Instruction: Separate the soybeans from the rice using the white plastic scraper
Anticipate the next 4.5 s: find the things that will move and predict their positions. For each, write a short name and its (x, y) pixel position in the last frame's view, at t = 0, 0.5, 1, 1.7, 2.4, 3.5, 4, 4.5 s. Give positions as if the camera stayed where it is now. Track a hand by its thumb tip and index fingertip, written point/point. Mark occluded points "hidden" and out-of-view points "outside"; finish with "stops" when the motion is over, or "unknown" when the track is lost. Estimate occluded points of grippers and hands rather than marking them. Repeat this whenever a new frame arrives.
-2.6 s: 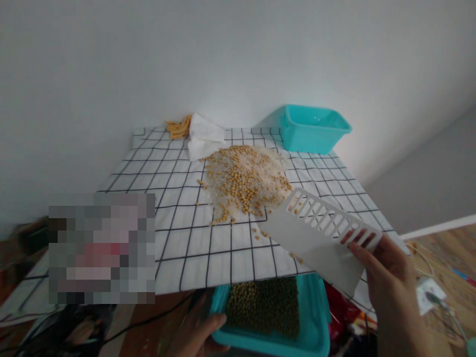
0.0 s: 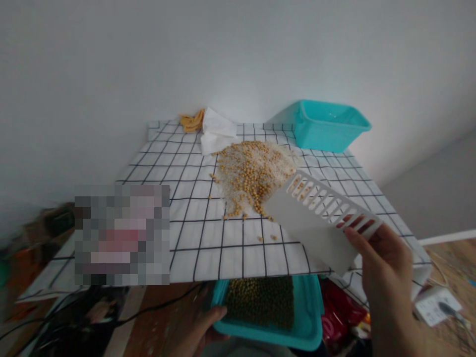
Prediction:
white slotted plastic scraper: (321, 218) (313, 192) (304, 187) (300, 199) (310, 193) (305, 225) (307, 229) (300, 243)
teal tray of green beans: (267, 311) (268, 310) (267, 308) (265, 309) hidden (257, 310) (257, 310) hidden
left hand: (225, 303)/(220, 275) (225, 304)/(224, 278) (221, 303)/(223, 291) (220, 301)/(220, 288) unknown
right hand: (349, 227)/(351, 221) (334, 205)/(335, 199) (327, 202)/(328, 194) (325, 208)/(327, 201) (331, 206)/(334, 199) (329, 234)/(330, 224) (333, 238)/(334, 226) (330, 249)/(325, 245)

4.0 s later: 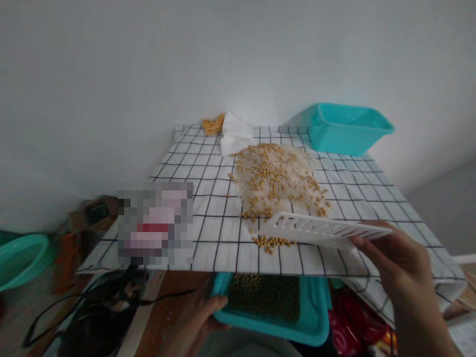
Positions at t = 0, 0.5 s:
white slotted plastic scraper: (322, 230) (315, 243)
right hand: (350, 240)/(351, 229) (347, 251)/(342, 246)

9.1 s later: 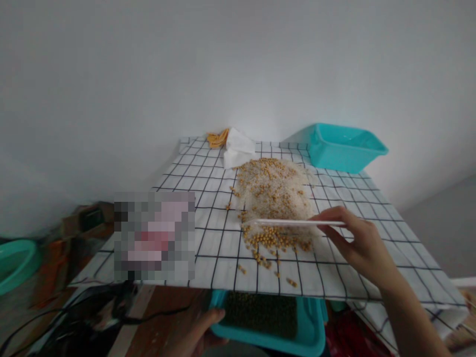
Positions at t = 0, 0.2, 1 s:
white slotted plastic scraper: (294, 223) (298, 235) (289, 245)
right hand: (322, 228)/(317, 226) (326, 233)/(319, 231) (324, 241)/(309, 240)

